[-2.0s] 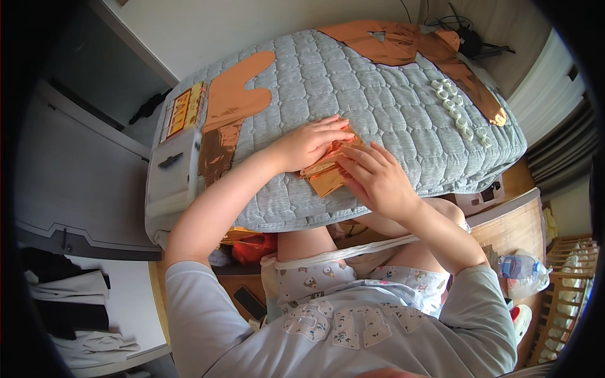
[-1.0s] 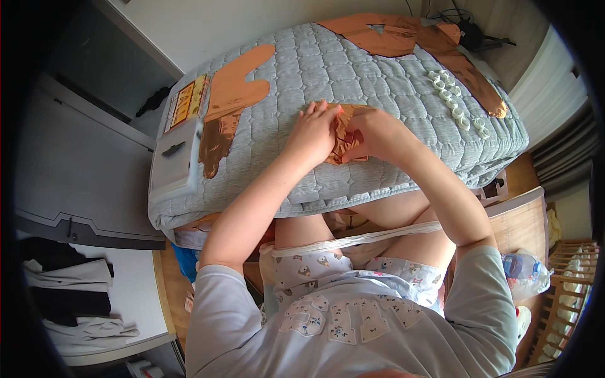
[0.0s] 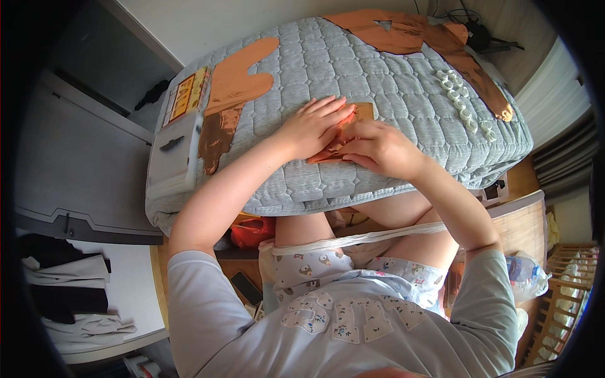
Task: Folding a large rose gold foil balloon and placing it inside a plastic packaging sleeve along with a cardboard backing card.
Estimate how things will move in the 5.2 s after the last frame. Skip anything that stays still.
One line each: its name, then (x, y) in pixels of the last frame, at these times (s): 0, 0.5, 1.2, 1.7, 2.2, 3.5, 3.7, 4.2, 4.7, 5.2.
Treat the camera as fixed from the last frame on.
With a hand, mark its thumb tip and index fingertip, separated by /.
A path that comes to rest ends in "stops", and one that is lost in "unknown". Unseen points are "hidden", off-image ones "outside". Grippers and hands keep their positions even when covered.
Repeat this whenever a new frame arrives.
folded rose gold foil balloon: (344, 134) (342, 133) (340, 133) (339, 133) (339, 133) (339, 132) (340, 132) (336, 145) (328, 156) (317, 159)
left hand: (338, 127)/(350, 107) (336, 126)/(347, 102) (305, 162)/(332, 112) (304, 161)/(332, 112) (305, 166)/(306, 161) (341, 197)/(332, 155) (343, 192)/(333, 154) (330, 187)/(324, 167) (306, 183)/(310, 176) (294, 179)/(295, 171)
right hand: (351, 160)/(345, 153) (341, 140)/(338, 132) (342, 144)/(336, 135) (342, 143)/(341, 138) (342, 144)/(341, 139) (343, 146)/(339, 137) (355, 149)/(345, 130) (367, 184)/(353, 155) (350, 179)/(331, 165) (336, 180)/(323, 167)

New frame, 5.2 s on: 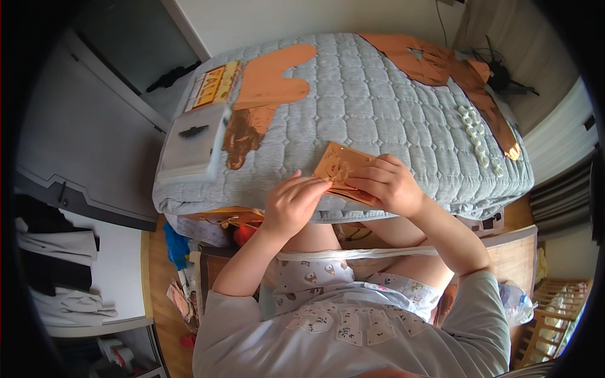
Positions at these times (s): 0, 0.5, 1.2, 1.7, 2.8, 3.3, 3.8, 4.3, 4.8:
folded rose gold foil balloon: (348, 173) (400, 99) (401, 110) (507, 117) (486, 122) (396, 112) (399, 143) (402, 143) (397, 147)
cardboard backing card: hidden (210, 84) (242, 44) (386, 125) (397, 138) stops
small white ribbon coil: (495, 163) (495, 163) (495, 163) (495, 163) (499, 163) (396, 149) hidden hidden hidden
left hand: (322, 189)/(326, 181) (238, 87)/(226, 81) (228, 48)/(228, 43) (343, 131)/(340, 115) (384, 174)/(379, 148) (389, 178)/(370, 132) (391, 168)/(359, 120) (398, 148)/(392, 118) (397, 154)/(397, 122)
right hand: (360, 195)/(353, 181) (416, 101)/(407, 94) (415, 109)/(404, 102) (518, 124)/(506, 115) (497, 114)/(479, 111) (411, 100)/(393, 104) (405, 131)/(404, 132) (404, 132)/(407, 128) (406, 168)/(406, 126)

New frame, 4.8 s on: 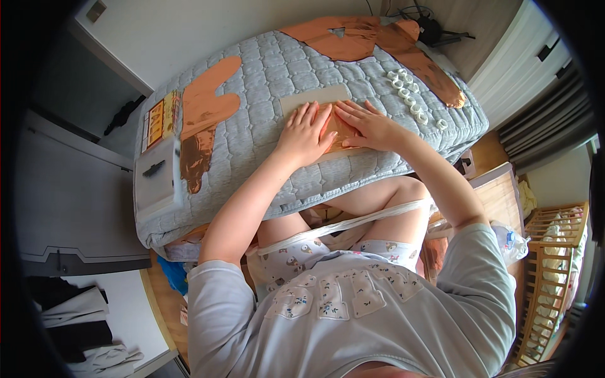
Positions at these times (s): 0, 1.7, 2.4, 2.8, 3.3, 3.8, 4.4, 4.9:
left hand: (334, 135)/(326, 105) (316, 159)/(305, 102) (326, 181)/(320, 160) (325, 182)/(313, 160) (320, 179)/(302, 156) (308, 185)/(303, 159) (151, 194)/(146, 194) (132, 191)/(131, 192)
right hand: (344, 145)/(336, 106) (312, 147)/(306, 109) (315, 136)/(305, 116) unknown

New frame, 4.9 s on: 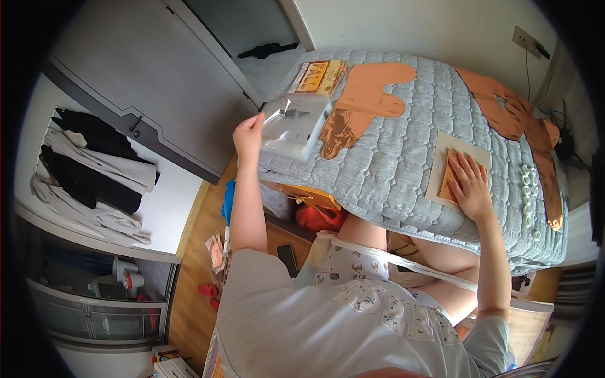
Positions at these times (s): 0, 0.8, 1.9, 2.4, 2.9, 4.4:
clear plastic packaging sleeve: (288, 123) (383, 168) (384, 173) (389, 172) (390, 174) (410, 165)
left hand: (260, 117)/(257, 116) (399, 160)/(396, 144) (422, 192)/(421, 159) (426, 181)/(415, 149) (416, 177)/(413, 156) (434, 166)/(438, 140)

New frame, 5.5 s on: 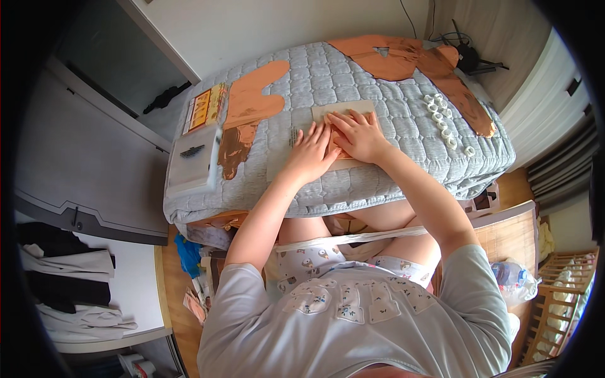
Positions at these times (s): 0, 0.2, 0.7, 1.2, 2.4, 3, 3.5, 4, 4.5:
folded rose gold foil balloon: (348, 137) (341, 137) (327, 142) (325, 141) (312, 144) (300, 148) (302, 158) (323, 191) (342, 208)
cardboard backing card: (346, 135) (339, 137) (324, 139) (322, 139) (310, 142) (301, 146) (304, 155) (326, 188) (347, 199)
clear plastic packaging sleeve: (302, 147) (301, 147) (304, 148) (311, 146) (310, 145) (303, 149) (306, 158) (327, 190) (349, 199)
left hand: (337, 148)/(325, 121) (339, 149)/(325, 122) (336, 150)/(326, 124) (333, 158)/(320, 120) (330, 148)/(321, 121) (327, 147)/(324, 123) (330, 163)/(332, 137) (349, 203)/(354, 168) (302, 195)/(307, 189)
right hand: (336, 138)/(330, 115) (330, 133)/(326, 109) (346, 135)/(341, 114) (346, 156)/(343, 130) (335, 155)/(333, 134) (332, 156)/(329, 149) (341, 173)/(341, 166) (366, 197)/(356, 194) (391, 212)/(382, 209)

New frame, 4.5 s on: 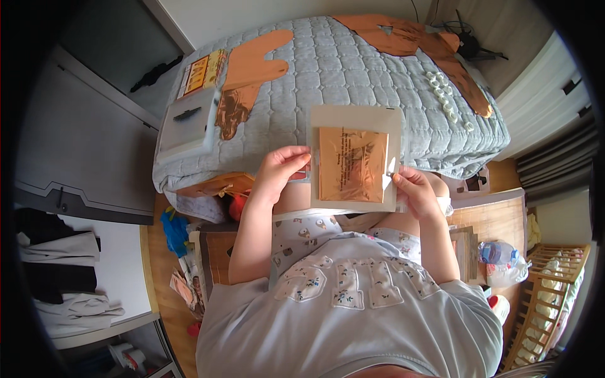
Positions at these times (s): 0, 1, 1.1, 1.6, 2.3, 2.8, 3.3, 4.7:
folded rose gold foil balloon: (352, 165) (357, 205) (357, 204) (360, 190) (341, 118) (319, 87) (334, 110) (340, 113)
cardboard backing card: (355, 158) (360, 195) (360, 195) (362, 183) (345, 112) (328, 86) (342, 110) (347, 112)
clear plastic packaging sleeve: (355, 160) (360, 197) (360, 197) (363, 184) (347, 113) (328, 86) (342, 110) (347, 112)
left hand: (305, 156)/(310, 151) (316, 182)/(321, 179) (317, 180)/(321, 177) (327, 177)/(334, 162) (328, 102)/(323, 84) (352, 109)/(342, 83) (343, 110)/(341, 91) (354, 117)/(346, 94)
right hand: (395, 177)/(386, 173) (402, 214)/(393, 213) (402, 214)/(393, 213) (402, 202)/(400, 202) (418, 130)/(415, 126) (482, 92)/(484, 95) (474, 92)/(475, 93) (386, 119)/(389, 115)

